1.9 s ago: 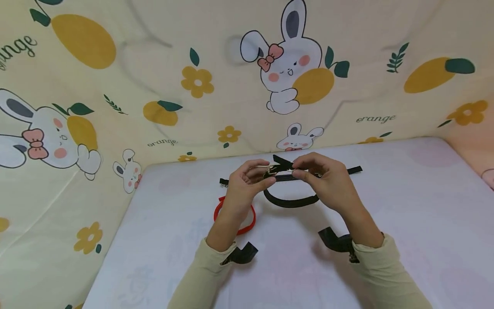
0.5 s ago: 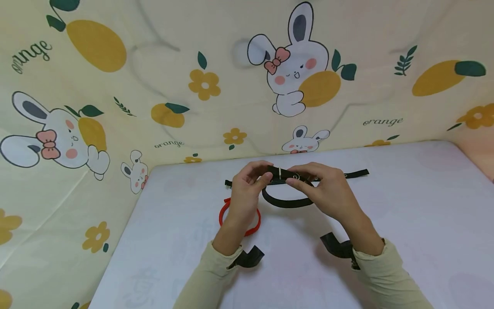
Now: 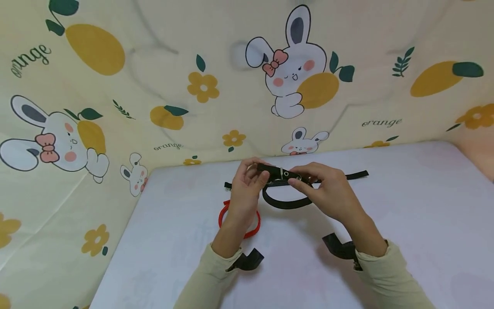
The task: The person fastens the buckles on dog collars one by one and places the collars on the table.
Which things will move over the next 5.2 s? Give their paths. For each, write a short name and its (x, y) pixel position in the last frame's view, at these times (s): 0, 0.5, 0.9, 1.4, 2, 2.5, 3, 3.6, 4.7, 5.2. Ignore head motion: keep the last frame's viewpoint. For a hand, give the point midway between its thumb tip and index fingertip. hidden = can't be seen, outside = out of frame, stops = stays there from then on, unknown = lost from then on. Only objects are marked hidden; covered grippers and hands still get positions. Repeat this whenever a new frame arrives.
black dog collar with metal buckle: (287, 205) (284, 207) (284, 206) (285, 206) (287, 206) (286, 205) (283, 202) (283, 197) (279, 193) (283, 204)
left hand: (272, 166) (274, 169) (272, 167) (281, 172) (282, 172) (282, 173) (274, 168) (272, 169) (284, 177) (277, 172)
right hand: (294, 179) (291, 183) (293, 181) (297, 173) (296, 171) (295, 172) (296, 172) (302, 170) (291, 179) (291, 177)

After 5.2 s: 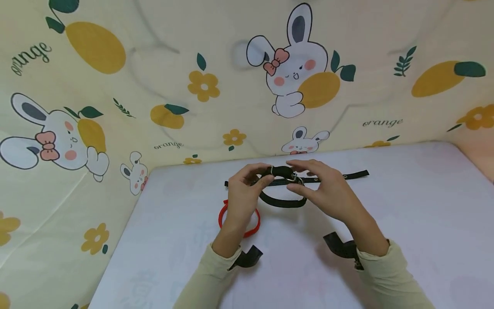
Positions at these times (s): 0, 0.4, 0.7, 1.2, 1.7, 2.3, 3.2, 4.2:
black dog collar with metal buckle: (283, 203) (285, 201) (284, 206) (284, 206) (282, 206) (282, 211) (279, 210) (283, 218)
left hand: (278, 171) (268, 167) (266, 168) (272, 169) (264, 166) (267, 171) (263, 181) (269, 196)
right hand: (292, 176) (299, 172) (305, 173) (306, 170) (301, 177) (306, 181) (302, 184) (301, 195)

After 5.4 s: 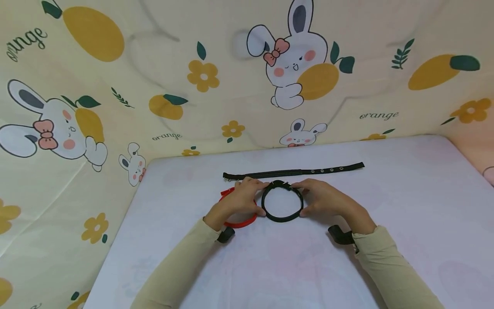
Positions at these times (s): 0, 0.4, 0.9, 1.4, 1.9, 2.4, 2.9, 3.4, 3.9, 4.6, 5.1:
black dog collar with silver eyelets: (292, 173) (292, 173) (292, 173) (292, 173) (292, 175) (292, 174) (290, 176) (287, 176) (286, 170) (295, 186) (299, 186)
left hand: (273, 198) (256, 186) (229, 175) (231, 177) (231, 178) (233, 175) (229, 180) (228, 178) (230, 164) (246, 158) (256, 155)
right hand: (301, 200) (316, 185) (350, 168) (360, 171) (364, 171) (358, 173) (355, 169) (335, 168) (332, 151) (330, 143) (319, 153)

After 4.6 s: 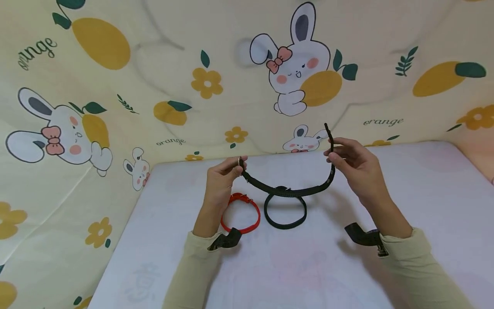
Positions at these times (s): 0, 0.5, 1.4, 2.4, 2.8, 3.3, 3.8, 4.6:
left hand: (249, 163) (259, 161) (280, 170) (275, 167) (281, 170) (284, 172) (286, 173) (288, 178)
right hand: (333, 149) (322, 159) (306, 175) (303, 178) (305, 177) (304, 177) (304, 177) (302, 181)

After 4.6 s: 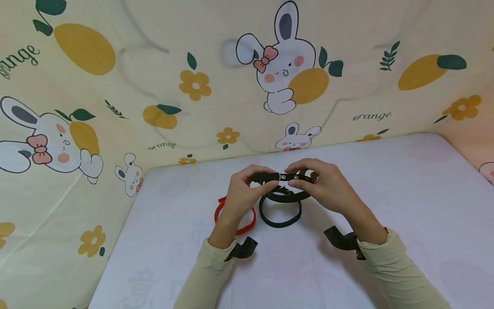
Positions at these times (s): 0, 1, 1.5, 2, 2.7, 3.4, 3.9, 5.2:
right hand: (293, 178) (286, 180) (293, 174) (290, 168) (285, 172) (285, 173) (283, 176) (289, 178)

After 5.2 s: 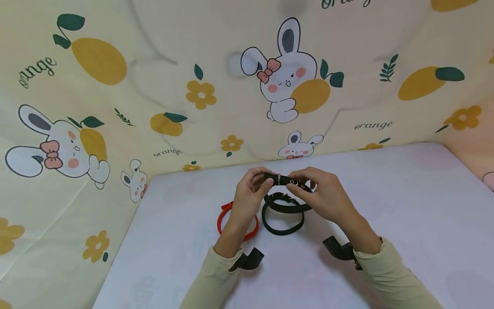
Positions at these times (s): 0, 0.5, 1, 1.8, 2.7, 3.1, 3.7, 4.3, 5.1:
black dog collar with silver eyelets: (288, 209) (286, 213) (288, 210) (289, 207) (286, 209) (284, 204) (283, 206) (281, 200) (277, 194)
left hand: (277, 176) (278, 178) (271, 172) (281, 186) (269, 171) (280, 176) (278, 175) (270, 172) (269, 173)
right hand: (292, 184) (288, 186) (291, 183) (288, 188) (295, 178) stops

